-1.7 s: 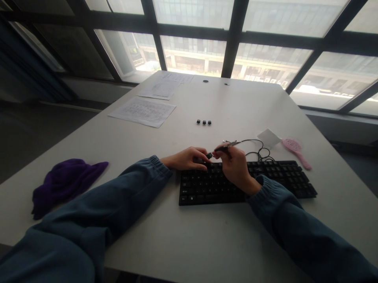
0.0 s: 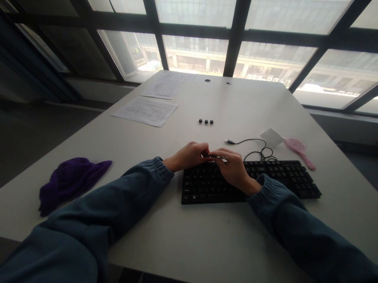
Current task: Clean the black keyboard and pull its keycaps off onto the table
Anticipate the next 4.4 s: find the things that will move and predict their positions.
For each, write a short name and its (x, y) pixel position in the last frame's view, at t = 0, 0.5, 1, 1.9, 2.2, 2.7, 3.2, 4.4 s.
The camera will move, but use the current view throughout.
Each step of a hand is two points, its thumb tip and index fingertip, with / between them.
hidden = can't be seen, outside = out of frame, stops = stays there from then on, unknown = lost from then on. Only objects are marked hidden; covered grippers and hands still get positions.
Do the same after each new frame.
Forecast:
black wire keycap puller: (216, 156) (222, 149) (220, 151) (224, 148) (229, 145) stops
black keycap: (211, 151) (212, 150) (211, 155) (211, 151) (212, 150) (204, 142) (200, 141) (217, 123)
left hand: (213, 160)/(206, 157) (214, 156)/(215, 152) (211, 158)/(215, 157) (213, 155)/(217, 148) (212, 153)/(216, 147) (205, 143)/(203, 141) (200, 144)/(203, 138) (216, 121)/(217, 116)
right hand: (214, 157)/(208, 156) (218, 151)/(214, 150) (216, 153)/(212, 154) (220, 150)/(217, 150) (223, 146)/(222, 148) stops

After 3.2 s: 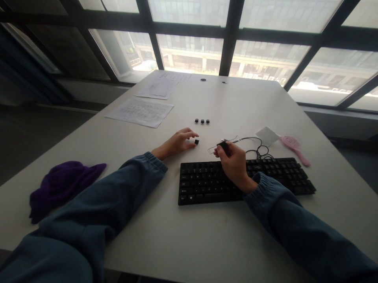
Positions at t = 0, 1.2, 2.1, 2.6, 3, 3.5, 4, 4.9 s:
black wire keycap puller: (223, 145) (223, 145) (223, 145) (225, 152) (221, 152) (215, 158) (219, 156) (222, 152)
black keycap: (197, 141) (213, 123) stops
left hand: (196, 144)/(199, 138) (212, 120)/(213, 116) (209, 135)/(209, 136) (210, 156)/(211, 158) (209, 158)/(209, 161) (208, 162)/(209, 165) (215, 173)/(214, 165) (213, 161)/(213, 156)
right hand: (218, 147)/(217, 149) (218, 146)/(217, 147) (219, 147)/(216, 147) (220, 154)/(217, 153) (218, 155)/(215, 157) (216, 160)/(211, 163) (218, 157)/(215, 160) (219, 154)/(215, 153)

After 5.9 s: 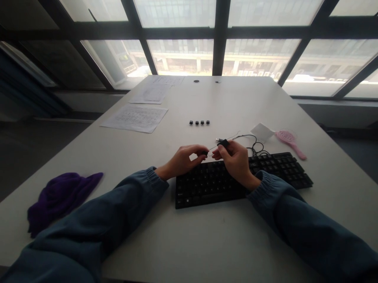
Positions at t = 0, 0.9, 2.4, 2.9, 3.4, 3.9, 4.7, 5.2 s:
black wire keycap puller: (223, 143) (222, 143) (222, 143) (224, 145) (218, 151) (217, 155) (225, 149) (222, 151)
black keycap: (206, 154) (212, 121) stops
left hand: (205, 156)/(208, 152) (213, 122)/(213, 122) (211, 121)/(212, 116) (213, 154)/(214, 156) (212, 160)/(210, 163) (211, 161)/(213, 162) (217, 169)/(216, 162) (216, 163)/(216, 159)
right hand: (219, 146)/(219, 149) (218, 146)/(219, 149) (219, 145)/(218, 147) (222, 149)/(219, 151) (219, 155)/(217, 161) (218, 158)/(215, 162) (224, 151)/(222, 153) (219, 155)/(219, 157)

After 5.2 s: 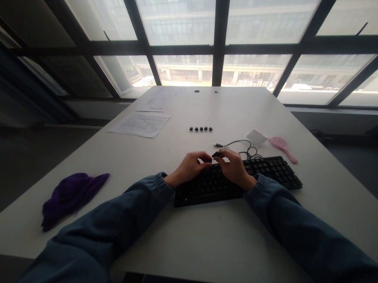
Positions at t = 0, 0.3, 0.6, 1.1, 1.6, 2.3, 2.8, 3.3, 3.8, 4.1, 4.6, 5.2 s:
black wire keycap puller: (218, 154) (217, 157) (217, 158) (220, 155) (225, 149) (224, 147) (222, 148) stops
black keycap: (210, 160) (209, 161) (209, 159) (208, 156) (208, 157) (208, 123) (215, 129) stops
left hand: (212, 165)/(212, 161) (212, 165)/(213, 161) (214, 163)/(212, 160) (211, 160)/(213, 154) (210, 159)/(216, 156) (209, 126)/(211, 122) (215, 129)/(217, 127) (216, 130)/(218, 127) (213, 131)/(212, 126) (217, 129)/(215, 128) (216, 131)/(215, 128) (213, 129)/(210, 124)
right hand: (215, 157)/(215, 159) (214, 158)/(214, 160) (215, 160)/(212, 161) (217, 157)/(214, 157) (221, 151)/(221, 153) (220, 150)/(222, 152) (218, 151)/(219, 153) stops

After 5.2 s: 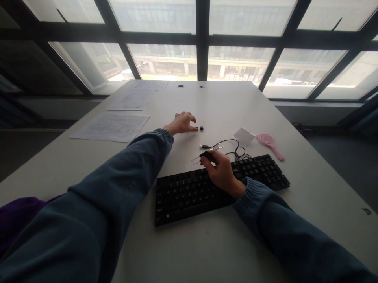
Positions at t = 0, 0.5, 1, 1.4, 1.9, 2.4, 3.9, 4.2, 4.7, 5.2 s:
black wire keycap puller: (206, 155) (204, 154) (209, 154) (206, 159) (203, 165) (205, 165) (207, 165) (209, 160) (214, 153) (214, 152)
left hand: (198, 129)/(195, 124) (193, 161)/(193, 162) (197, 164)/(201, 165) (199, 167)/(201, 170) (196, 170)/(200, 171) (203, 174)/(203, 173) (206, 172)/(197, 169) (205, 169)/(202, 164) (202, 165)/(204, 157) (201, 166)/(202, 165)
right hand: (202, 159)/(203, 160) (200, 158)/(199, 159) (204, 159)/(203, 158) (206, 163)/(203, 166) (204, 167)/(202, 172) (205, 167)/(203, 170) (204, 167)/(200, 168) (206, 163)/(204, 164) (210, 155)/(210, 157) (208, 154)/(210, 158)

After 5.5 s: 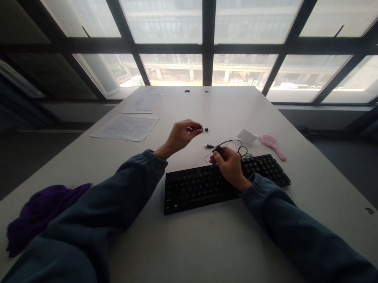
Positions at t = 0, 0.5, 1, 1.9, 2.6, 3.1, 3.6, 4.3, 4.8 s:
black wire keycap puller: (217, 149) (216, 152) (216, 152) (218, 149) (221, 152) (215, 158) (216, 160) (225, 152) (222, 156)
black keycap: (202, 130) (213, 126) stops
left hand: (203, 132)/(203, 129) (213, 127)/(214, 125) (212, 130)/(212, 128) (211, 113)/(213, 115) (216, 161)/(215, 163) (211, 162)/(210, 166) (211, 168)/(215, 167) (216, 168)/(215, 162) (216, 165)/(216, 160)
right hand: (213, 151)/(215, 155) (212, 154)/(213, 157) (212, 155)/(213, 157) (214, 151)/(215, 152) (220, 156)/(217, 157) (216, 160)/(213, 164) (216, 163)/(213, 168) (223, 153)/(221, 156) (220, 157)/(218, 159)

